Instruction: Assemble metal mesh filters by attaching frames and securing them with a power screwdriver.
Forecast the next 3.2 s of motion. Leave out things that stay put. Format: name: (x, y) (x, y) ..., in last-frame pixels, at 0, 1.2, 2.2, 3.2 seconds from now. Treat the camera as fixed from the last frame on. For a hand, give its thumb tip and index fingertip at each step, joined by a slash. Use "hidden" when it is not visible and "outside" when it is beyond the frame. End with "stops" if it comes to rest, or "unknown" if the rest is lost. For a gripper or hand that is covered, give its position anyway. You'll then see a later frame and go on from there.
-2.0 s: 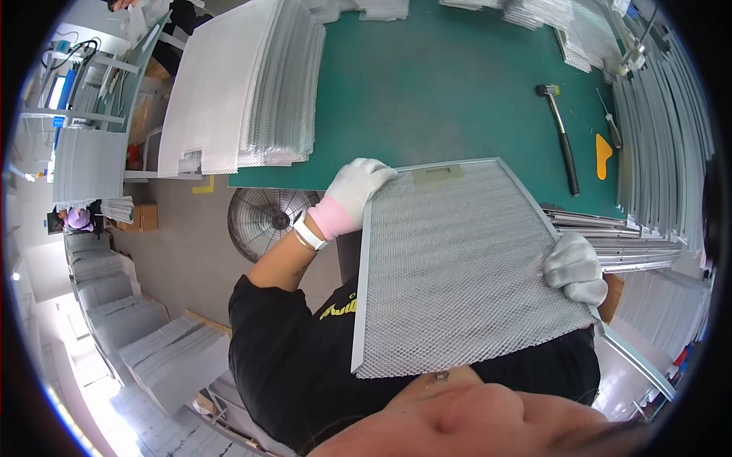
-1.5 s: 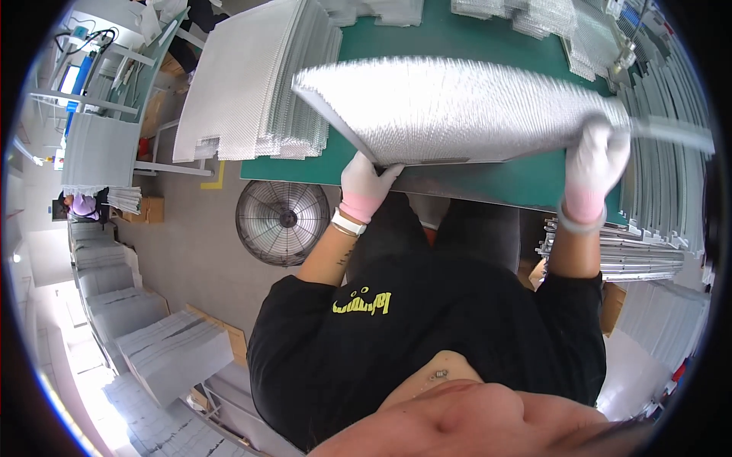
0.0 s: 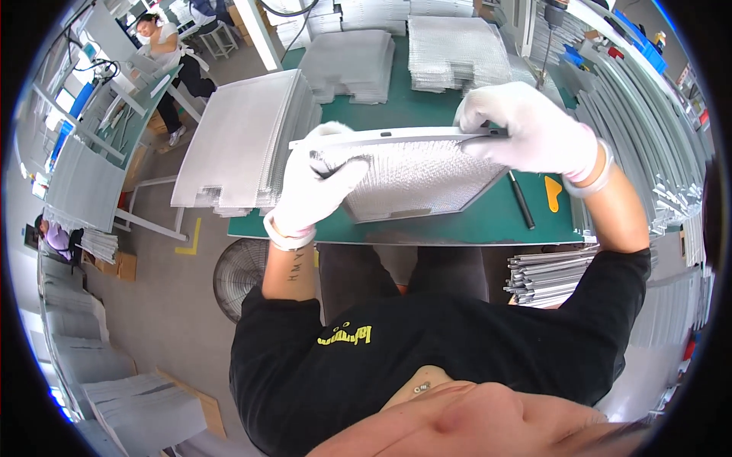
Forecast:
framed metal mesh filter: (417, 171) (397, 163) (390, 170) (397, 141)
left hand: (362, 163)/(359, 154) (330, 135)/(308, 119) (321, 137)/(311, 122) (309, 108)/(296, 85)
right hand: (488, 143)/(456, 125) (469, 132)/(422, 110) (384, 138)/(355, 119) (535, 156)/(536, 137)

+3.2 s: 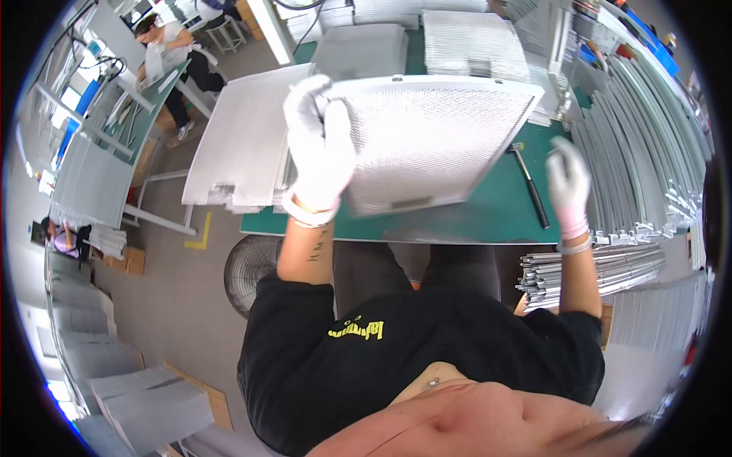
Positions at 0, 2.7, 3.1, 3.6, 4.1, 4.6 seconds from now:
power screwdriver with grey screw feeder: (572, 32) hidden (599, 99) (556, 104) (535, 108) (536, 112)
left hand: (333, 101)/(319, 77) (531, 154)/(517, 153) (531, 168)/(531, 142) (520, 168)/(518, 153) (522, 181)/(517, 146) (522, 194)/(519, 149)

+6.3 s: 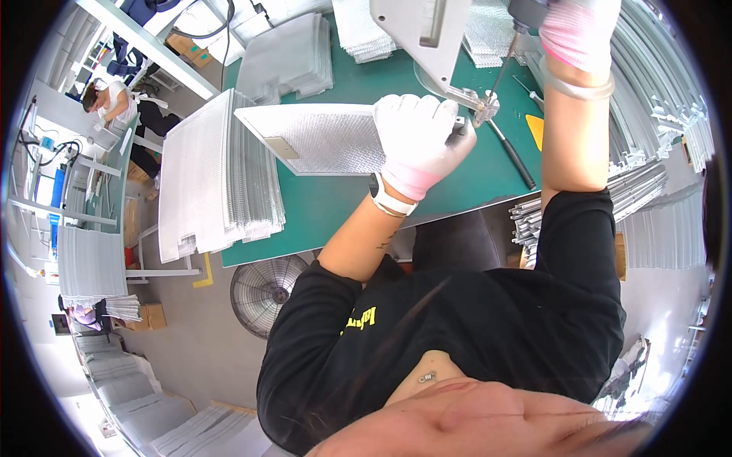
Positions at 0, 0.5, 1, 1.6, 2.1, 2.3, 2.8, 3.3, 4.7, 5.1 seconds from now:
framed metal mesh filter: (334, 137) (336, 134) (327, 146) (324, 169) (360, 205) (365, 206) (392, 232) (428, 234) (455, 250) (463, 249)
power screwdriver with grey screw feeder: (448, 25) (410, 28) (355, 49) (344, 73) (418, 52) (411, 58) (415, 60) (411, 88) (452, 126) (490, 136)
left hand: (458, 120)/(448, 123) (459, 115)/(457, 104) (459, 125)/(455, 117) (460, 132)/(456, 124) (403, 283)/(398, 277) (385, 291)/(388, 284) (383, 218)/(364, 213) (410, 219)/(409, 191) (442, 250)/(442, 234) (440, 244)/(434, 228)

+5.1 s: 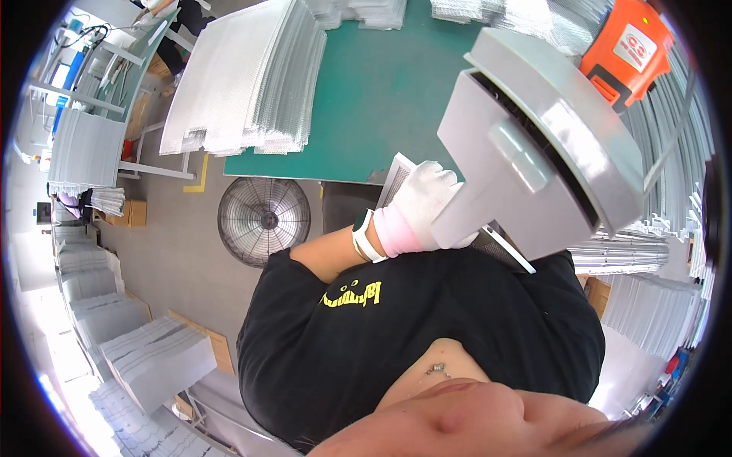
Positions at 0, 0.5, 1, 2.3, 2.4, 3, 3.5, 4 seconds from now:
framed metal mesh filter: (483, 234) (448, 197) (435, 149) hidden hidden hidden hidden hidden
power screwdriver with grey screw feeder: (549, 137) (582, 92) (613, 40) (637, 8) stops
notched silver mesh sheet: (220, 78) (220, 78) (220, 78) (193, 10) (353, 47) (400, 96) (382, 86) (382, 86)
left hand: (461, 220)/(462, 202) (455, 150)/(437, 131) (480, 47)/(457, 36) (171, 148)/(174, 130) (319, 174)/(314, 153) (384, 157)/(382, 129) (383, 156)/(377, 126) (379, 147)/(371, 115)

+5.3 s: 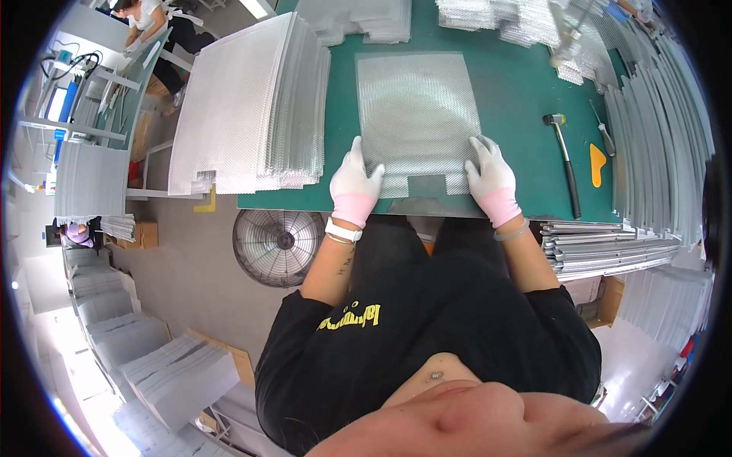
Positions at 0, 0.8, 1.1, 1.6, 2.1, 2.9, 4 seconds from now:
notched shiny mesh sheet: (494, 11) (494, 11) outside (420, 32) (416, 119) (420, 126) (419, 126)
left hand: (382, 167)/(355, 137) (387, 169)/(377, 140) (387, 169)/(361, 135) (331, 166)/(354, 122) (381, 164)/(349, 135) (385, 163)/(355, 133) (387, 159)/(372, 127)
right hand: (471, 161)/(474, 137) (547, 15)/(563, 16) outside (530, 83)/(543, 41) (478, 168)/(480, 146) (473, 172)/(477, 152) (460, 148)/(472, 114)

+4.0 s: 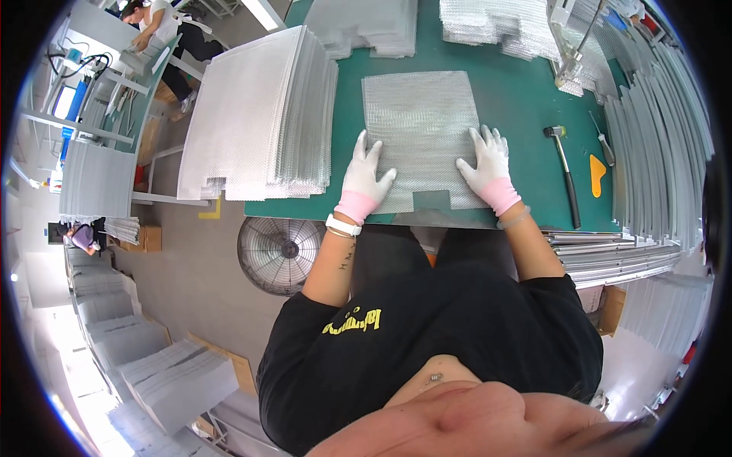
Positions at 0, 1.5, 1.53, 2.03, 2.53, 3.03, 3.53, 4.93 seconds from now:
notched shiny mesh sheet: (495, 18) (425, 133) stops
notched fine grey mesh sheet: (363, 23) (363, 23) (363, 23) (363, 23) (363, 23) (363, 23) (363, 23) (347, 7)
right hand: (463, 160)/(475, 127) (476, 165)/(489, 129) (476, 164)/(489, 128) (479, 163)/(481, 135) (478, 165)/(481, 141) (479, 167)/(480, 145) (379, 24)/(394, 11) (400, 17)/(416, 10)

